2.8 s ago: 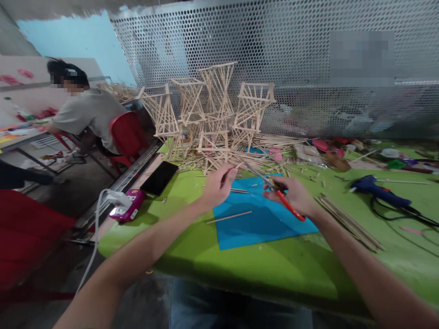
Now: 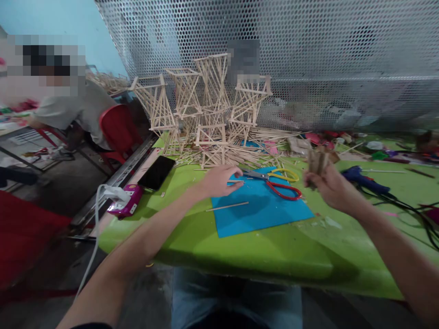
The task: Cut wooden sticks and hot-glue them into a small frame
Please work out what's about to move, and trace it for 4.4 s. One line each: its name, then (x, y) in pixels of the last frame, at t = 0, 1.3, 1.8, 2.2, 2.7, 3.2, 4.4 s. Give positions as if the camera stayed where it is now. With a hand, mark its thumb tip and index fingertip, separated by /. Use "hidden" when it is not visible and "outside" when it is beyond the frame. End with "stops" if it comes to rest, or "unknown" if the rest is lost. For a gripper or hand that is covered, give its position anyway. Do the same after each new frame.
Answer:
bundle of wooden sticks: (317, 166) (238, 176) (217, 156) (221, 161) (235, 171) (240, 176) (242, 181)
thin wooden stick: (228, 207) (228, 207) (228, 207) (231, 192) (250, 174) (251, 183) hidden
right hand: (308, 173)/(307, 177) (241, 181)/(249, 182) (244, 203)/(243, 206) (250, 187)/(247, 189) (256, 165)/(251, 165) (254, 167)/(248, 165) (242, 178)/(240, 181)

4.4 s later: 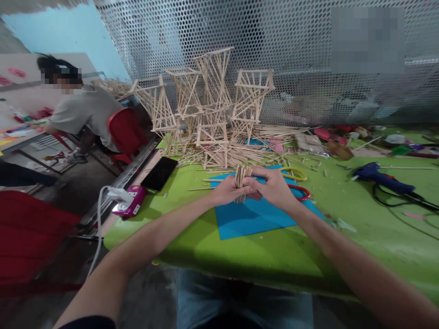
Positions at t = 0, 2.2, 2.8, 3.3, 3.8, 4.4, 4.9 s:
red and yellow handled scissors: (283, 179) (283, 179) (273, 181) (275, 178) (277, 170) (281, 152) hidden
bundle of wooden sticks: (241, 182) (356, 202) hidden hidden (356, 198) stops
thin wooden stick: (206, 188) (206, 188) (217, 179) (226, 170) (224, 164) (219, 156) (225, 155)
left hand: (256, 190)/(256, 194) (217, 190)/(217, 188) (217, 185)/(217, 185) (231, 164)/(234, 160) (228, 158)/(229, 160) (227, 153)/(230, 156) (231, 157)/(235, 153)
right hand: (243, 178)/(241, 181) (331, 193)/(328, 190) (290, 189)/(285, 174) (290, 179)/(292, 172) unknown

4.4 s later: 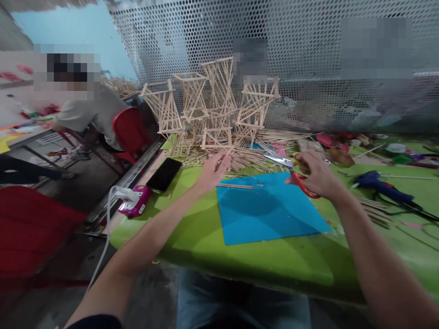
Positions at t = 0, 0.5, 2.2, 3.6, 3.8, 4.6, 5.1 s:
red and yellow handled scissors: (292, 168) (280, 173) (262, 187) (265, 185) (266, 187) (265, 188) (267, 184)
thin wooden stick: (225, 161) (231, 161) (236, 176) (237, 170) (238, 171) (238, 173) (237, 182)
left hand: (233, 158)/(235, 160) (236, 162)/(240, 158) (244, 175)/(246, 182) (242, 169)/(246, 178) (242, 171)/(244, 180) (241, 174)/(242, 181) (241, 183)/(247, 183)
right hand: (284, 178)/(294, 163) (269, 181)/(277, 167) (254, 194)/(260, 195) (265, 190)/(267, 195) (264, 192)/(268, 198) (261, 195)/(272, 199) (262, 189)/(268, 176)

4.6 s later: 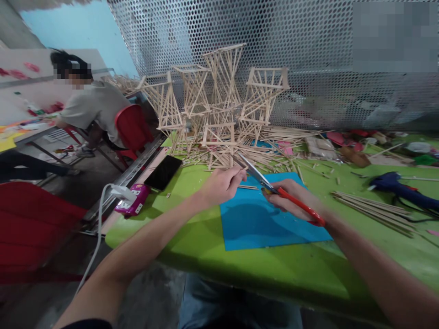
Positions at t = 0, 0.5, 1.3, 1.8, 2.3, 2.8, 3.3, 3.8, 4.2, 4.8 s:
thin wooden stick: (241, 172) (240, 182) (242, 180) (243, 178) (242, 173) (242, 173) (242, 174) (243, 175) (240, 167) (236, 168)
left hand: (244, 173)/(245, 181) (244, 183)/(250, 183) (245, 186)/(254, 185) (245, 180)/(244, 188) (245, 172)/(246, 181) (244, 181)/(249, 182) (244, 182)/(249, 183) (245, 176)/(247, 178) (243, 170)/(243, 174) (243, 168)/(243, 179)
right hand: (266, 196)/(278, 201) (266, 190)/(273, 176) (267, 195)/(273, 191) (277, 195)/(284, 196) (267, 194)/(279, 199) (259, 194)/(268, 179) (255, 196)/(263, 182) (261, 194)/(270, 198) (261, 192)/(266, 200) (258, 189)/(271, 189)

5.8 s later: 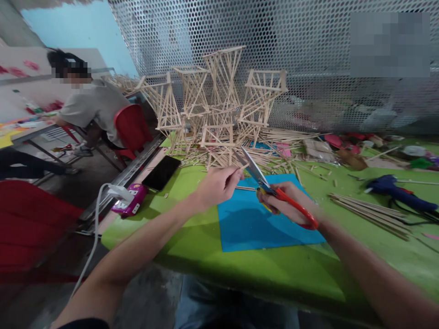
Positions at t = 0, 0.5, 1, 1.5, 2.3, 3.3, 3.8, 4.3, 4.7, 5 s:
red and yellow handled scissors: (268, 189) (265, 192) (280, 172) (265, 186) (266, 186) (266, 190) (264, 191) (289, 166) (300, 157) (284, 163)
left hand: (241, 173)/(242, 180) (239, 175)/(240, 184) (239, 168)/(243, 170) (240, 169)/(242, 171) (240, 168)/(245, 173) (242, 174)/(244, 179) (239, 173)/(242, 179) (239, 169)/(245, 169) (240, 171)/(244, 167) (240, 169)/(240, 169)
right hand: (261, 196)/(264, 205) (258, 204)/(269, 214) (269, 179)/(280, 170) (255, 194)/(261, 184) (255, 194)/(261, 191) (261, 198)/(266, 207) (258, 203)/(272, 215) (275, 173)/(286, 166) (286, 167)/(301, 162) (277, 175)/(292, 157)

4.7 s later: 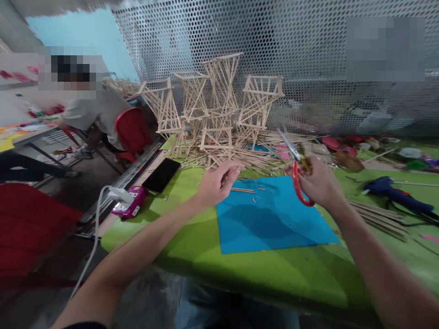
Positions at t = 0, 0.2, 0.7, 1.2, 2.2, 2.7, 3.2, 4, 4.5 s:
red and yellow handled scissors: (297, 159) (281, 165) (274, 177) (268, 183) (264, 185) (264, 187) (265, 188) (267, 186) (272, 180)
thin wooden stick: (235, 169) (232, 168) (221, 165) (231, 175) (234, 181) (236, 183) (236, 185) (233, 181) (237, 174)
left hand: (238, 173)/(242, 169) (238, 171)/(239, 171) (227, 162)/(232, 165) (244, 180)/(225, 183) (238, 182)/(245, 180) (238, 185)/(247, 182) (239, 188)/(248, 185) (240, 181)/(243, 182) (242, 177)/(245, 174)
right hand: (284, 169)/(298, 164) (275, 177)/(290, 159) (267, 189)/(278, 168) (262, 195)/(271, 173) (259, 199)/(267, 179) (258, 202)/(264, 182) (260, 198)/(266, 182) (269, 194)/(277, 192) (263, 186)/(285, 194)

